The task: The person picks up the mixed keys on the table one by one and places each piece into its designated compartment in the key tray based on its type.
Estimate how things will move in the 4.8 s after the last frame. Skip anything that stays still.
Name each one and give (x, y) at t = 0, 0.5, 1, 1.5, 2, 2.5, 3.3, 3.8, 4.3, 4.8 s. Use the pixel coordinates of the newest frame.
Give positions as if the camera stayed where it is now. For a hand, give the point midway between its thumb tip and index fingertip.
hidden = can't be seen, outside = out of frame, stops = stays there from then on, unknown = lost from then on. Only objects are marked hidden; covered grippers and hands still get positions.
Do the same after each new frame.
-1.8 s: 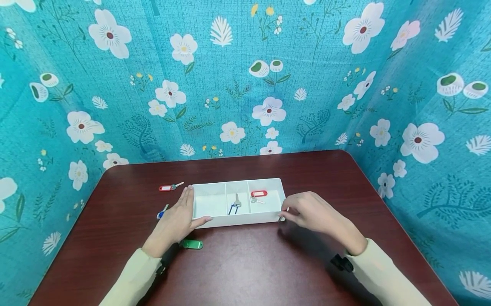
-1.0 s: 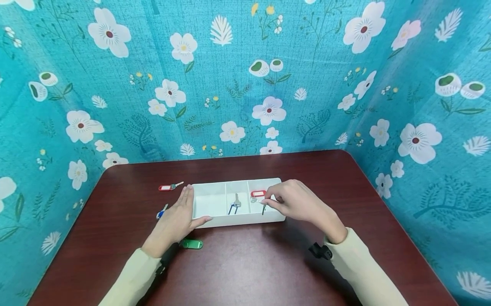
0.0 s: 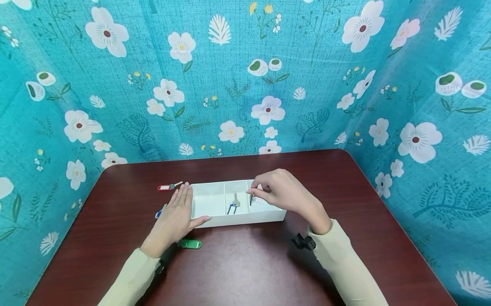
key with green tag: (251, 200) (242, 196) (232, 193) (222, 194) (216, 192) (210, 189) (209, 187) (205, 188) (203, 189) (201, 192)
right hand: (254, 195) (245, 191) (233, 187) (221, 188) (215, 187) (210, 184) (208, 183) (205, 183) (203, 184) (200, 186)

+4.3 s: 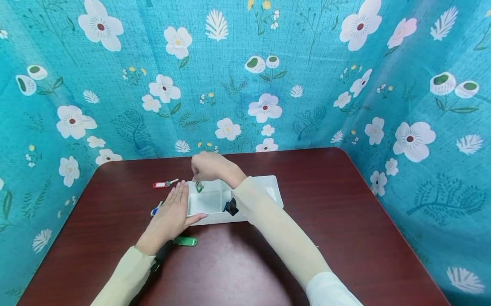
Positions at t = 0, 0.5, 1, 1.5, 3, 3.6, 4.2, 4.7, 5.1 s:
key with green tag: (199, 187) (197, 190) (198, 191) (197, 194) (196, 201) stops
right hand: (199, 182) (196, 184) (197, 185) (196, 188) (198, 191) (200, 190) (203, 190) (212, 192) (217, 192)

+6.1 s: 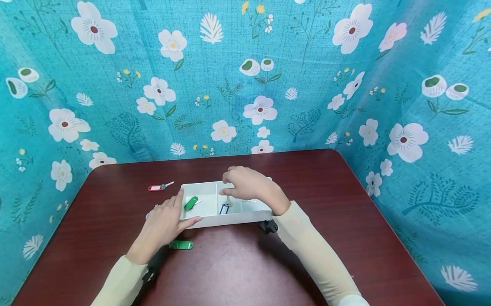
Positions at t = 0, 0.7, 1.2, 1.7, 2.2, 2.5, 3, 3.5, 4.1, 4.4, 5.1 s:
left hand: (195, 205) (185, 212) (180, 221) (182, 231) (181, 237) (181, 240) (177, 243) (180, 240) stops
right hand: (226, 190) (241, 191) (251, 187) (261, 189) (264, 193) (267, 194) (268, 192) unknown

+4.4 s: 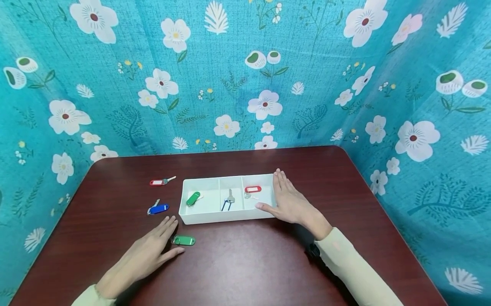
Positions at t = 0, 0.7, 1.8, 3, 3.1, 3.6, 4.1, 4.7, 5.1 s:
left hand: (184, 235) (184, 237) (183, 236) (181, 236) (181, 237) (183, 242) (185, 247) (184, 247) (187, 241)

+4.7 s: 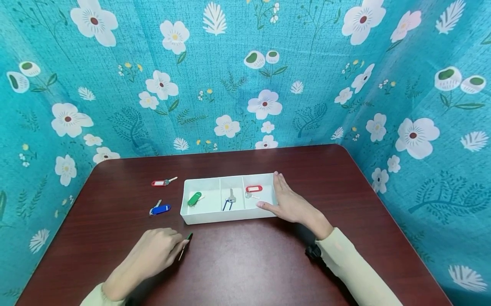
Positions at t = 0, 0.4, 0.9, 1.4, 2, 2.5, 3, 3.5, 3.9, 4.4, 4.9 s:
key with green tag: (187, 242) (189, 243) (187, 241) (189, 233) (187, 220) (192, 215) (196, 207) (197, 202) (199, 199) (201, 194) (206, 191)
left hand: (185, 247) (189, 241) (186, 238) (189, 228) (190, 218) (194, 211) (197, 203) (198, 198) (201, 194) (203, 189) (208, 187)

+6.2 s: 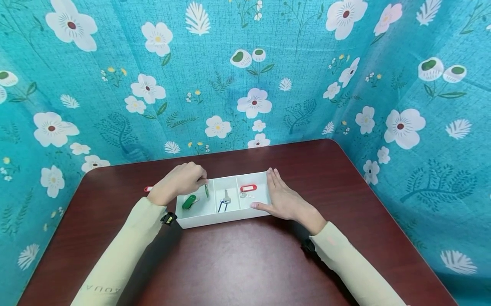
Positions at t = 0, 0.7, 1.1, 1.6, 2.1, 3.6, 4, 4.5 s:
key with green tag: (206, 190) (205, 192) (207, 192) (206, 194) (204, 196) (209, 202) stops
left hand: (209, 186) (207, 187) (208, 187) (207, 190) (204, 193) (200, 195) (195, 197) (185, 199)

